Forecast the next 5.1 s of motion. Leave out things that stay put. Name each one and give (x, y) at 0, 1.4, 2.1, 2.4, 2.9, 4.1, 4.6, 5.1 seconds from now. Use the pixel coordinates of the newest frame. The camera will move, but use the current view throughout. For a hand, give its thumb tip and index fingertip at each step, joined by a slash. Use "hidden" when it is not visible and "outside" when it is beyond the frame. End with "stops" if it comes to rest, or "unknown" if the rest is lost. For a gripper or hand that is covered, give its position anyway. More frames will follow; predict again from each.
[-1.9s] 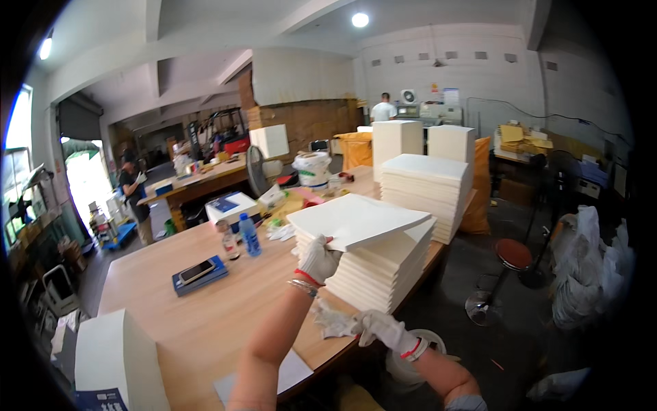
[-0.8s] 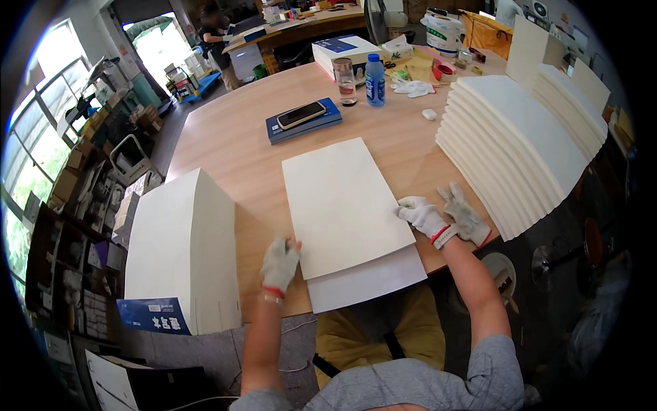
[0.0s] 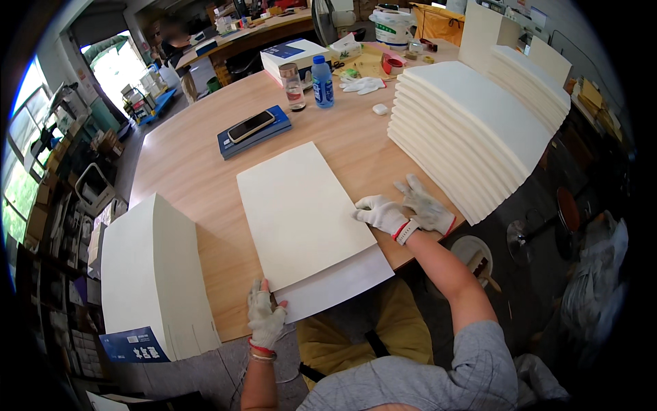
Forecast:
white paper pad: (303, 213) (314, 202) (314, 202) (314, 202) (314, 202) (314, 202) (301, 200) (187, 240)
blue cover strip with white back: (335, 286) (357, 274) (331, 257) (317, 257) (320, 251) (324, 254) (320, 242) (211, 317)
left hand: (283, 304)/(264, 281) (358, 297)/(348, 283) (280, 282)/(275, 273) (279, 267)/(273, 270) (287, 259)/(317, 219) (295, 258)/(334, 240) (314, 248)/(320, 264) (224, 324)/(202, 307)
right hand: (353, 215)/(357, 212) (352, 228)/(352, 236) (360, 225)/(360, 235) (346, 240)/(357, 234) (348, 227)/(359, 216) (393, 205)/(395, 190) (346, 169)/(340, 180) (268, 206)/(264, 200)

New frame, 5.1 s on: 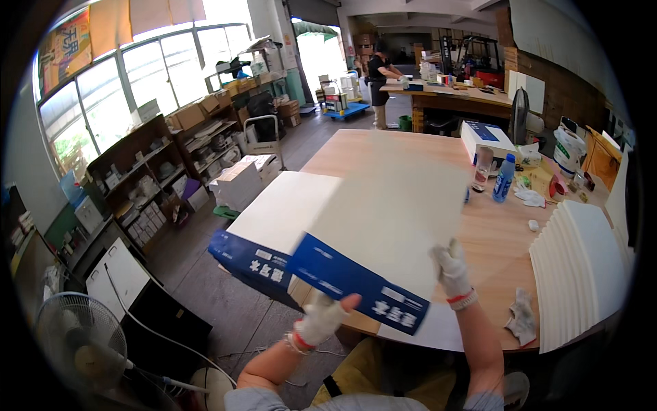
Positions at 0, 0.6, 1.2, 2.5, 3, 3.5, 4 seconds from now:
white paper pad: (385, 226) (285, 215) (302, 209) stops
white paper pad: (597, 257) (597, 257) (597, 257) (583, 248) (444, 271) stops
blue cover strip with white back: (356, 285) (255, 258) hidden (257, 256) stops
left hand: (352, 297)/(345, 275) (232, 251)/(210, 248) (457, 286)/(472, 274) (539, 229)/(545, 239) (403, 272)/(408, 268) (384, 302)/(383, 286) (376, 323)/(381, 301)
right hand: (438, 245)/(436, 239) (313, 221)/(336, 219) (540, 309)/(552, 296) (572, 326)/(570, 315) (479, 292)/(478, 291) (479, 292)/(477, 291) (475, 292)/(474, 295)

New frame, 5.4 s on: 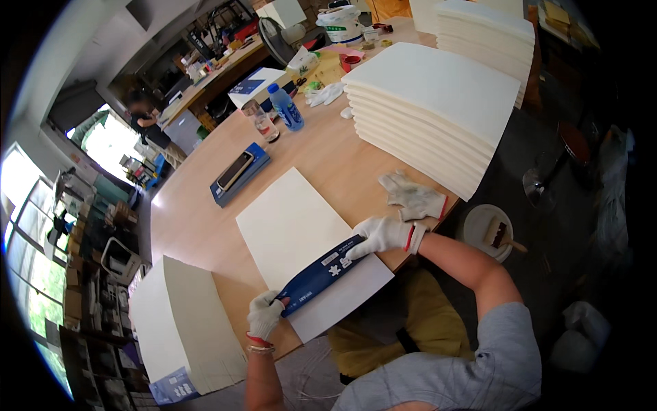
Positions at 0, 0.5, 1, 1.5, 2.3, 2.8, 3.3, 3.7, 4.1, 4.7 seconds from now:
white paper pad: (295, 226) (295, 226) (295, 226) (295, 226) (287, 231) (212, 265) (157, 336) (151, 330) stops
blue cover strip with white back: (321, 274) (314, 276) (314, 281) (326, 266) (310, 269) (227, 346) (177, 389) (166, 393) stops
loose work glove with red cuff: (415, 197) (415, 197) (363, 243) (307, 304) (412, 197) stops
left hand: (286, 300)/(284, 299) (284, 298)/(269, 274) (293, 294)/(333, 261) (300, 286)/(338, 262) (309, 274)/(316, 291) (234, 342)/(231, 332) (171, 387)/(164, 400) (202, 396)/(178, 398) (341, 338)/(307, 330) (295, 310)/(291, 290)
right hand: (349, 256)/(353, 251) (339, 248)/(346, 234) (374, 238)/(365, 243) (312, 322)/(298, 311) (316, 192)/(319, 206) (267, 233)/(261, 223) (171, 315)/(184, 301) (233, 294)/(231, 271) (393, 281)/(389, 258) (361, 354)/(353, 340)

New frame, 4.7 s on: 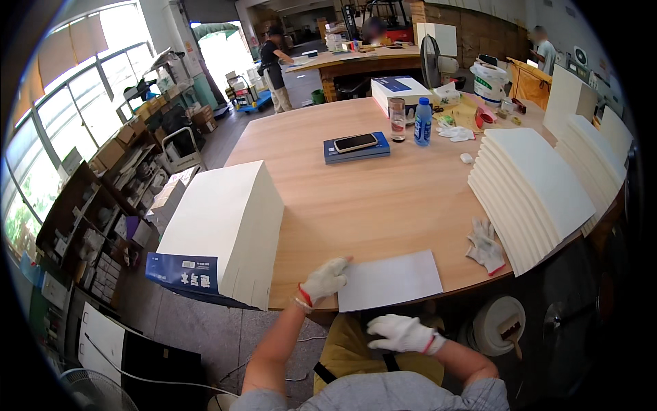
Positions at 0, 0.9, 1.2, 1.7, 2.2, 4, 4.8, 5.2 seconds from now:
white paper pad: (541, 170) (541, 170) (541, 170) (541, 170) (548, 175) (402, 213) (379, 224) (380, 225)
left hand: (343, 279)/(349, 262) (261, 295)/(220, 289) (306, 295)/(262, 286) (456, 267)/(462, 256) (545, 215)/(557, 201) (360, 226)/(367, 210) (339, 241)/(339, 240) (333, 282)/(324, 265)
right hand: (372, 346)/(372, 331) (249, 269)/(228, 254) (245, 265)/(225, 256) (502, 259)/(503, 243) (541, 286)/(544, 276) (463, 214)/(449, 218) (420, 232)/(420, 232) (420, 235)/(421, 236)

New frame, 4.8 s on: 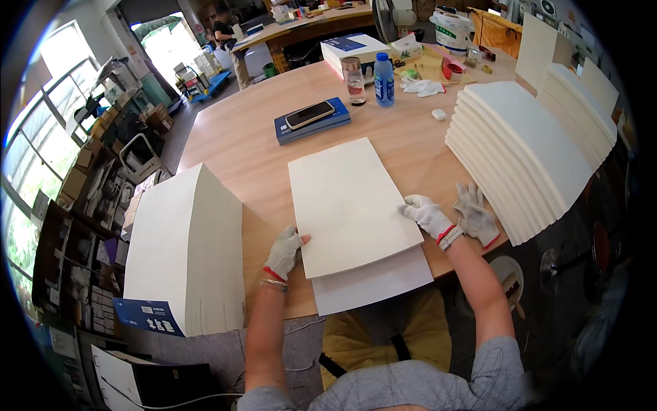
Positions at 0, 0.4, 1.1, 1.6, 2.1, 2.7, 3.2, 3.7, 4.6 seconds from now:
blue cover strip with white back: (373, 281) (373, 281) (373, 281) (373, 281) (383, 277) (354, 254) (362, 247) (353, 251) (364, 246)
loose work glove with red cuff: (475, 216) (475, 216) (475, 216) (475, 216) (475, 216) (475, 216) (475, 216) (378, 262) (469, 215)
left hand: (308, 233)/(308, 231) (311, 280)/(297, 263) (317, 296)/(305, 273) (345, 306)/(343, 261) (327, 301)/(336, 270) (315, 265)/(309, 263) (325, 252)/(344, 212) (329, 257)/(382, 241) (347, 268)/(351, 252)
right hand: (398, 207)/(398, 205) (399, 211)/(400, 209) (397, 214)/(398, 210) (398, 243)/(396, 238) (405, 236)/(398, 239) (389, 245)/(399, 239) (396, 227)/(407, 215) (383, 267)/(377, 257) (400, 204)/(400, 210)

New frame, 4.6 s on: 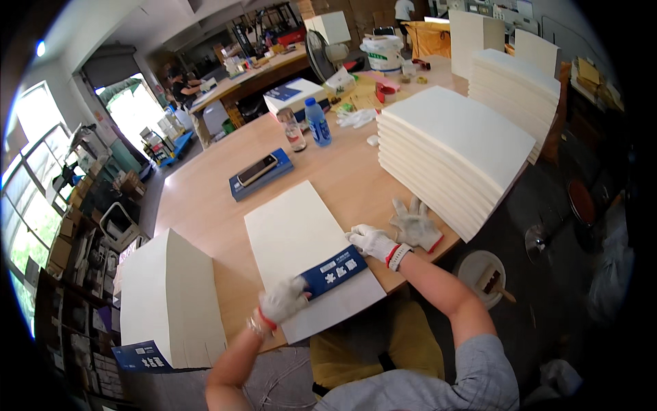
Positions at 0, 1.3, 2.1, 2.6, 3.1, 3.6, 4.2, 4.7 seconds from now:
white paper pad: (298, 234) (138, 304) (140, 282) stops
white paper pad: (462, 126) (462, 126) (462, 126) (478, 126) (444, 117) (313, 241) (308, 245) (309, 245)
blue cover strip with white back: (321, 276) (145, 352) hidden hidden hidden (139, 354) stops
left hand: (310, 298)/(313, 284) (143, 352)/(131, 362) (398, 204)/(405, 196) (456, 127)/(476, 151) (403, 131)/(415, 134) (274, 270)/(277, 258) (272, 281)/(266, 277) (294, 328)/(277, 310)
right hand: (349, 232)/(353, 237) (160, 285)/(178, 276) (452, 217)/(458, 204) (457, 218)/(461, 211) (464, 215)/(468, 202) (356, 233)/(357, 233) (349, 239)/(352, 238) (350, 241)/(355, 236)

